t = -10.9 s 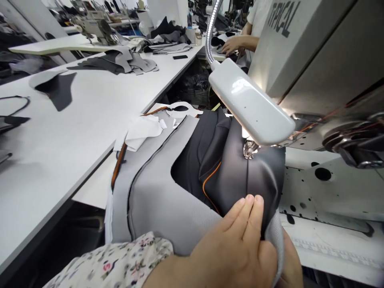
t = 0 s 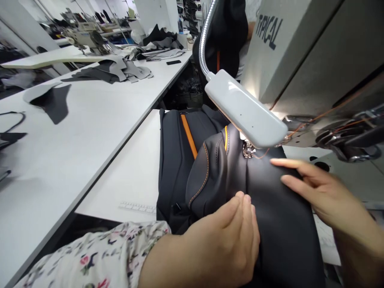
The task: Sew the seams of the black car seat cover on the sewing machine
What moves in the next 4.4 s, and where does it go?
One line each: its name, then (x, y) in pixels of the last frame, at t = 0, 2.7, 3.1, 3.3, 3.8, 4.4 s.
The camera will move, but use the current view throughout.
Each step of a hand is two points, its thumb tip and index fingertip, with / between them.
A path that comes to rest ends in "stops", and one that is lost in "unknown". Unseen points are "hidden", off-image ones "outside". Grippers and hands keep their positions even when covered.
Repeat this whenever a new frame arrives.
black car seat cover with orange trim: (231, 184) (215, 199) (216, 208) (218, 210) (218, 201) (221, 197)
left hand: (244, 242)/(257, 213) (204, 182)/(238, 181) (236, 187)/(229, 189) (234, 192)/(232, 193) (239, 185)/(238, 184) (244, 176)/(248, 178)
right hand: (279, 173)/(271, 165) (243, 207)/(229, 188) (281, 244)/(273, 225) (273, 199)/(256, 183) (279, 180)/(259, 169) (277, 157)/(258, 152)

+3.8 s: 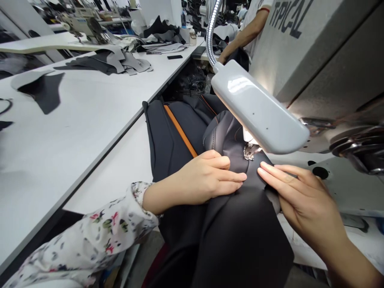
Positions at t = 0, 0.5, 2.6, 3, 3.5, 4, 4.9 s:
black car seat cover with orange trim: (216, 204) (218, 200) (225, 176) (225, 167) (222, 155) (208, 155) (222, 164)
left hand: (240, 188)/(238, 187) (245, 180)/(249, 181) (253, 219)/(250, 218) (248, 196)/(245, 200) (248, 183)/(248, 189) (250, 192)/(252, 199) (250, 230)/(260, 232)
right hand: (280, 184)/(260, 172) (279, 160)/(260, 154) unknown

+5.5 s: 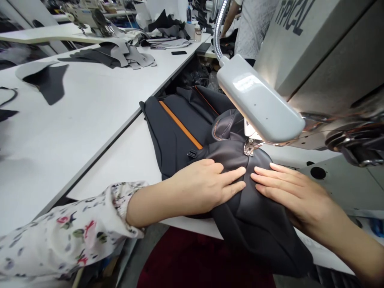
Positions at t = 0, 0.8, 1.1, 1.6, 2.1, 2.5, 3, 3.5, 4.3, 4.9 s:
black car seat cover with orange trim: (222, 156) (215, 130) (215, 131) (208, 140) (208, 142) (206, 136) (204, 127) (214, 135) (211, 138) (189, 220)
left hand: (227, 188)/(243, 186) (232, 162)/(244, 169) (235, 162)/(245, 171) (241, 209)/(249, 171) (239, 185)/(236, 185) (240, 177)/(236, 177) (235, 171)/(234, 172) (242, 170)/(235, 173) (256, 155)/(253, 160) (236, 184)/(251, 173)
right hand: (275, 197)/(258, 192) (284, 160)/(264, 158) (262, 195)/(247, 179) (259, 208)/(245, 201) (265, 205)/(248, 189) (261, 197)/(248, 183) (263, 188)/(248, 177) (263, 182)/(250, 175) (184, 203)/(178, 193) (299, 240)/(277, 233)

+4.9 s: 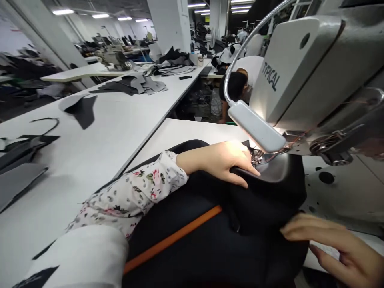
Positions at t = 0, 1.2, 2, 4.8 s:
black car seat cover with orange trim: (210, 220) (204, 205) (205, 218) (202, 194)
left hand: (247, 187)/(259, 178) (242, 170)/(255, 178) (258, 181)/(260, 179) (270, 194)/(264, 178)
right hand: (312, 240)/(290, 233) (272, 182)/(259, 168) (278, 169)/(260, 161) unknown

